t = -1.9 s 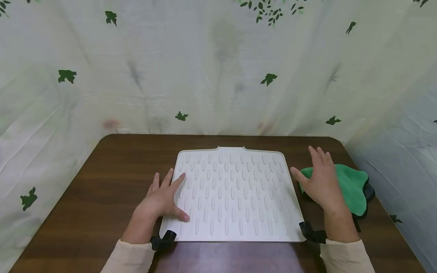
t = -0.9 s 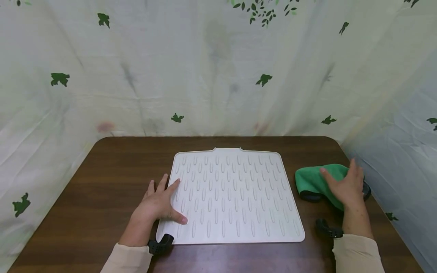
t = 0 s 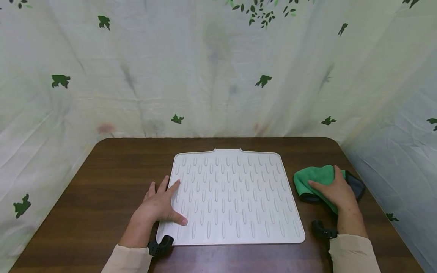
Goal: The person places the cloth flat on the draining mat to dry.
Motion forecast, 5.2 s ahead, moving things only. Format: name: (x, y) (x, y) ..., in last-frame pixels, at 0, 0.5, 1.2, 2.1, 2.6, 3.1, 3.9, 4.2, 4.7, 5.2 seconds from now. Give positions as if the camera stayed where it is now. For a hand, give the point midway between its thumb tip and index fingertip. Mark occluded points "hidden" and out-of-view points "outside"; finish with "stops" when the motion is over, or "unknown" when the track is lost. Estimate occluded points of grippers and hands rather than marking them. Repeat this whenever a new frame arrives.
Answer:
green microfiber cloth: (325, 182) (319, 181) (319, 179) (327, 169) (331, 164) (331, 162) (328, 160) (327, 160) (326, 159) hidden
right hand: (317, 172) (315, 173) (323, 170) (332, 159) (341, 155) (340, 151) (337, 148) (335, 148) (333, 147) unknown

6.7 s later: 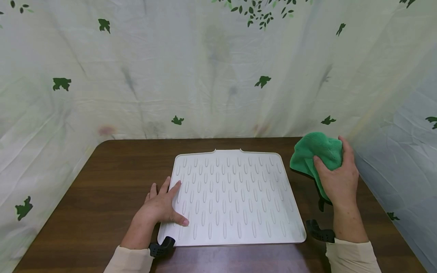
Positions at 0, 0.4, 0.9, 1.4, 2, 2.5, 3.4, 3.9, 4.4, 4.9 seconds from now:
green microfiber cloth: (316, 157) (314, 157) (311, 158) (310, 158) (308, 158) (306, 157) (302, 158) (300, 158) (298, 159) (295, 159)
right hand: (323, 145) (321, 145) (318, 146) (315, 146) (312, 146) (311, 147) unknown

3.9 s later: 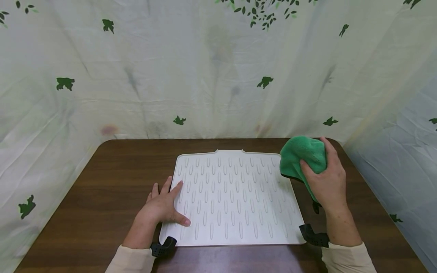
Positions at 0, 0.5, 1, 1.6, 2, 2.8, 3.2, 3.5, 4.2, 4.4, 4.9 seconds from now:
green microfiber cloth: (302, 159) (300, 160) (298, 160) (297, 160) (296, 161) (293, 161) (293, 162) (291, 162) stops
right hand: (306, 149) (303, 149) (300, 150) (299, 150) (297, 151) (294, 151) (293, 152) (292, 153) stops

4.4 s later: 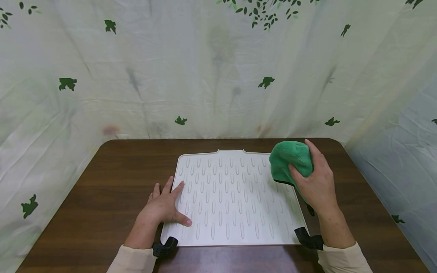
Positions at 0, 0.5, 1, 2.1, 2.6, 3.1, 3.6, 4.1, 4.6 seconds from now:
green microfiber cloth: (291, 163) (290, 163) (288, 163) (285, 165) (284, 165) stops
right hand: (291, 153) (291, 153) (289, 153) (285, 155) (284, 156) (283, 157) stops

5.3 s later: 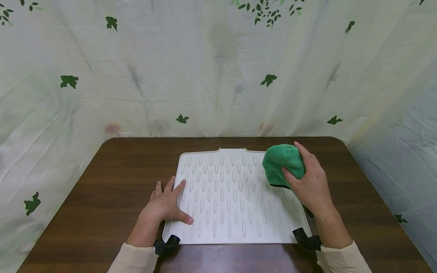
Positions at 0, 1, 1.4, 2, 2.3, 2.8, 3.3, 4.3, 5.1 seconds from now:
green microfiber cloth: (283, 165) (283, 165) (283, 165) (283, 166) (282, 165) (281, 166) (280, 166) (277, 167) (271, 170)
right hand: (283, 156) (283, 156) (283, 156) (283, 156) (282, 157) (282, 157) (280, 158) (277, 159) (271, 162)

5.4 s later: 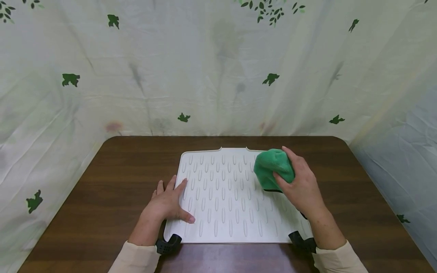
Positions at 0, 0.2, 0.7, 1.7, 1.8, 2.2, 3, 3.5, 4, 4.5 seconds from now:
green microfiber cloth: (273, 169) (273, 170) (273, 169) (272, 170) (272, 170) (270, 171) (266, 173) (260, 177) (258, 177) (256, 179)

